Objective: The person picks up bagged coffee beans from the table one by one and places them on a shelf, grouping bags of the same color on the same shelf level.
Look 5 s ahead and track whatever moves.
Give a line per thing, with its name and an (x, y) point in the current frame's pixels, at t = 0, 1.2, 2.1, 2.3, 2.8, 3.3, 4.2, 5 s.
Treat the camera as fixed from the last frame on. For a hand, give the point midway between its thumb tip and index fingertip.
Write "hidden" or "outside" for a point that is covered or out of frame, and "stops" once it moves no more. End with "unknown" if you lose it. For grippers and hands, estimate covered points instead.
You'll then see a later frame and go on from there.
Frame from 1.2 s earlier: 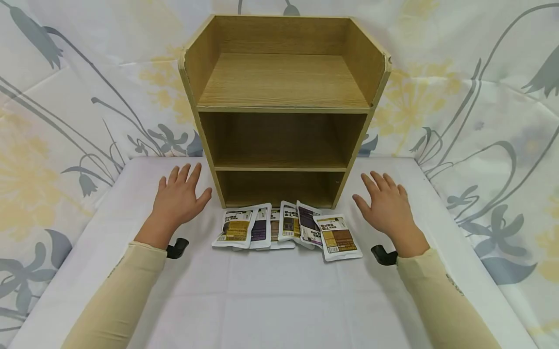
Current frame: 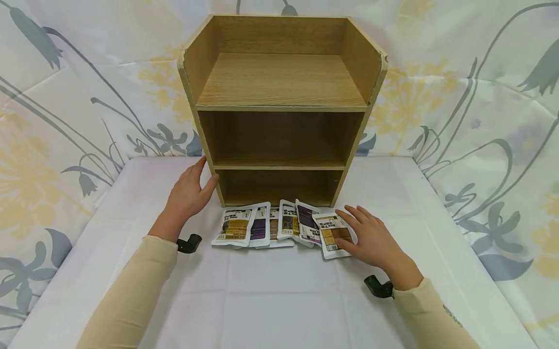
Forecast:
yellow and brown coffee bag: (335, 236) (334, 234) (333, 213) (332, 206) (331, 193) (333, 179) (338, 150) (341, 114)
left hand: (214, 165) (221, 156) (222, 152) stops
right hand: (338, 226) (332, 241) (345, 211) (347, 204) (348, 191) (351, 178) (361, 148) (368, 113)

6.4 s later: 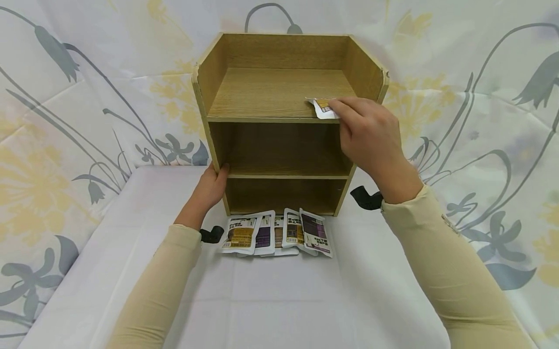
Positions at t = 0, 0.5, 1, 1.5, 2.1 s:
yellow and brown coffee bag: (329, 108) (327, 101) (325, 94) stops
right hand: (340, 108) (328, 105) (324, 98) stops

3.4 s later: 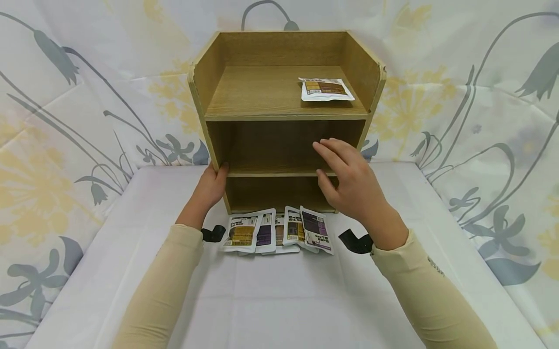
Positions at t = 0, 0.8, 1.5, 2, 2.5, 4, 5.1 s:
right hand: (318, 158) (301, 193) (291, 212) (291, 222) (293, 228) (297, 228) (291, 218)

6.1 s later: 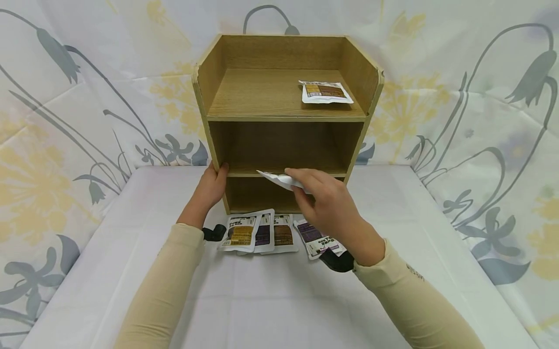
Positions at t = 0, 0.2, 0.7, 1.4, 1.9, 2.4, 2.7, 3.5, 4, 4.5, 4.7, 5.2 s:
yellow and brown coffee bag: (282, 180) (282, 172) (283, 157) (285, 130) (283, 112) (269, 104) (268, 109) (264, 111) (263, 104) (262, 99) (262, 97) (261, 93)
right hand: (293, 180) (294, 171) (299, 155) (301, 128) (296, 111) (280, 103) (274, 106) (260, 120) (258, 110) (257, 104) stops

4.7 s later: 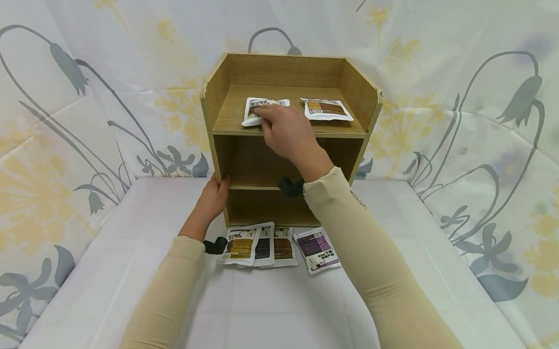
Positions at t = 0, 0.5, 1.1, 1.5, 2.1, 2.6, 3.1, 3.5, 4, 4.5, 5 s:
right hand: (260, 117) (259, 114) (264, 114) (272, 127) (284, 152) (287, 182) (296, 204) (305, 212) (309, 226) (314, 240) (316, 252)

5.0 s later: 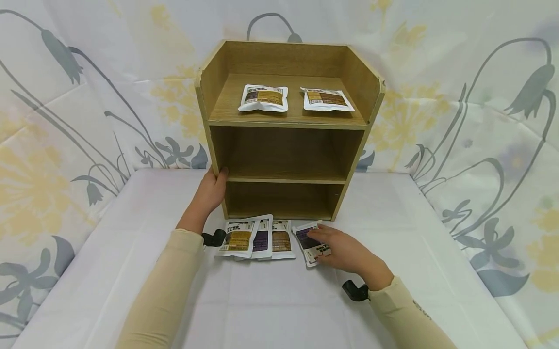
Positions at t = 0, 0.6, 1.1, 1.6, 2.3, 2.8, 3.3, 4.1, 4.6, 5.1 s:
purple coffee bag: (314, 243) (313, 244) (312, 240) (310, 236) (308, 236) (306, 233) (305, 229) (306, 211) (307, 199) (310, 183)
right hand: (314, 246) (316, 250) (314, 250) (315, 247) (315, 235) (315, 229) (315, 221) (315, 205) (319, 191) (323, 175)

